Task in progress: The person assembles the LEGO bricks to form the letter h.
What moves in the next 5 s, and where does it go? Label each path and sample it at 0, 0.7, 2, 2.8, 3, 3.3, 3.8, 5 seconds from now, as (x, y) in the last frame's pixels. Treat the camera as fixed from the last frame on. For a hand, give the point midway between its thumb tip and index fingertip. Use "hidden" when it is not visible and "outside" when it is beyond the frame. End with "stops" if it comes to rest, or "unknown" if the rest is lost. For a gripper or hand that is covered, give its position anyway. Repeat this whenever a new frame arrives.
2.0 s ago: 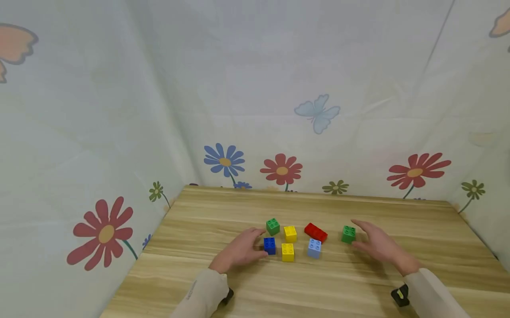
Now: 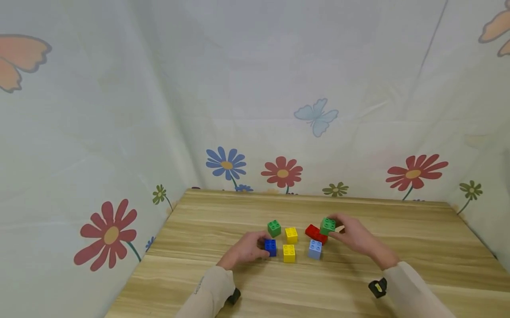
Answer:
green square brick: (328, 226) (299, 230) (272, 237) stops
right hand: (320, 225) (292, 228) (267, 234) stops

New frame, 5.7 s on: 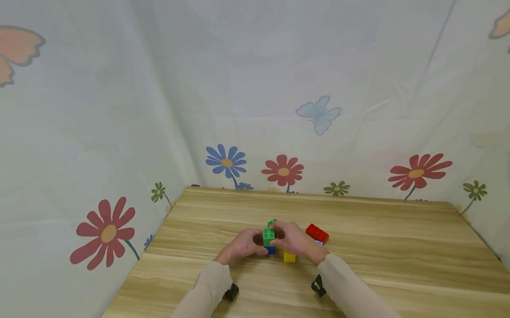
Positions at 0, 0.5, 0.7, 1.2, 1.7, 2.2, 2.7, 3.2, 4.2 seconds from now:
light blue square brick: (320, 243) (320, 243) (320, 243) (320, 243) (320, 243) (320, 243) (320, 243) (319, 260) (317, 260)
left hand: (264, 243) (264, 243) (264, 243) (261, 229) (273, 230) (285, 239) (286, 245) (286, 249) (286, 251)
right hand: (264, 236) (266, 233) (273, 229) (289, 228) (299, 232) (305, 239) (306, 243) (306, 246) (308, 247)

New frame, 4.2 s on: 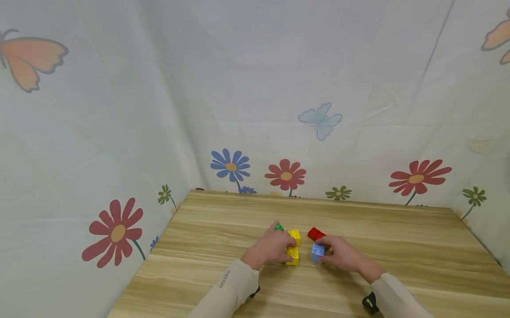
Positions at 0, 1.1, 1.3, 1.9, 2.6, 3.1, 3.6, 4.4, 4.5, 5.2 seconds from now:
yellow square brick: (293, 256) (304, 256) (309, 254) (322, 251) (346, 245) (351, 239) (354, 236) (357, 234) stops
light blue square brick: (318, 253) (330, 258) (336, 259) (353, 259) (360, 252) (357, 249) stops
left hand: (288, 253) (301, 253) (306, 251) (318, 249) (340, 243) (344, 237) (347, 233) (350, 231) stops
right hand: (310, 249) (321, 255) (326, 256) (344, 257) (352, 251) (348, 246) stops

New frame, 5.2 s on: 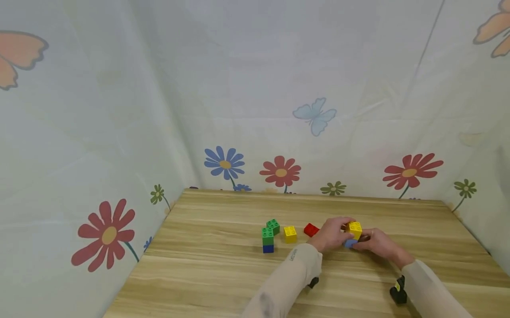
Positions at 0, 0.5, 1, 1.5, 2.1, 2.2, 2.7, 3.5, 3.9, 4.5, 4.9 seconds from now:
left hand: (348, 226) (346, 226) (347, 225) (347, 227) (347, 227) (347, 227) (347, 228) (347, 229) (348, 227) (333, 222) (318, 220)
right hand: (343, 240) (343, 240) (343, 240) (343, 240) (343, 240) (344, 240) (343, 240) (344, 239) (344, 238) (348, 234) (353, 230)

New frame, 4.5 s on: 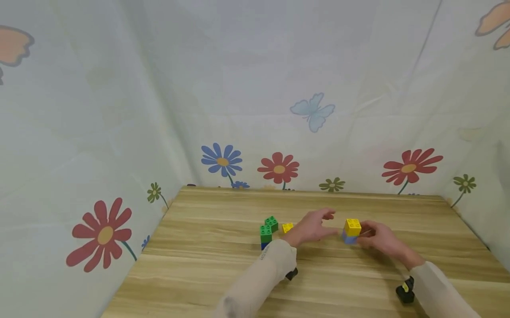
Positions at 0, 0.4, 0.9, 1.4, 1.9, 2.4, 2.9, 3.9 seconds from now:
green square brick: (266, 233) (266, 233) (266, 233) (266, 233) (266, 233) (266, 234) (268, 236) (280, 242)
dark blue square brick: (264, 246) (264, 246) (264, 246) (264, 246) (264, 246) (267, 246) (269, 249) (281, 256)
left hand: (331, 220) (317, 218) (290, 214) (267, 219) (261, 227) (262, 230) (265, 234) (276, 240)
right hand: (347, 231) (352, 226) (355, 218) (339, 219) (311, 225) (301, 228) stops

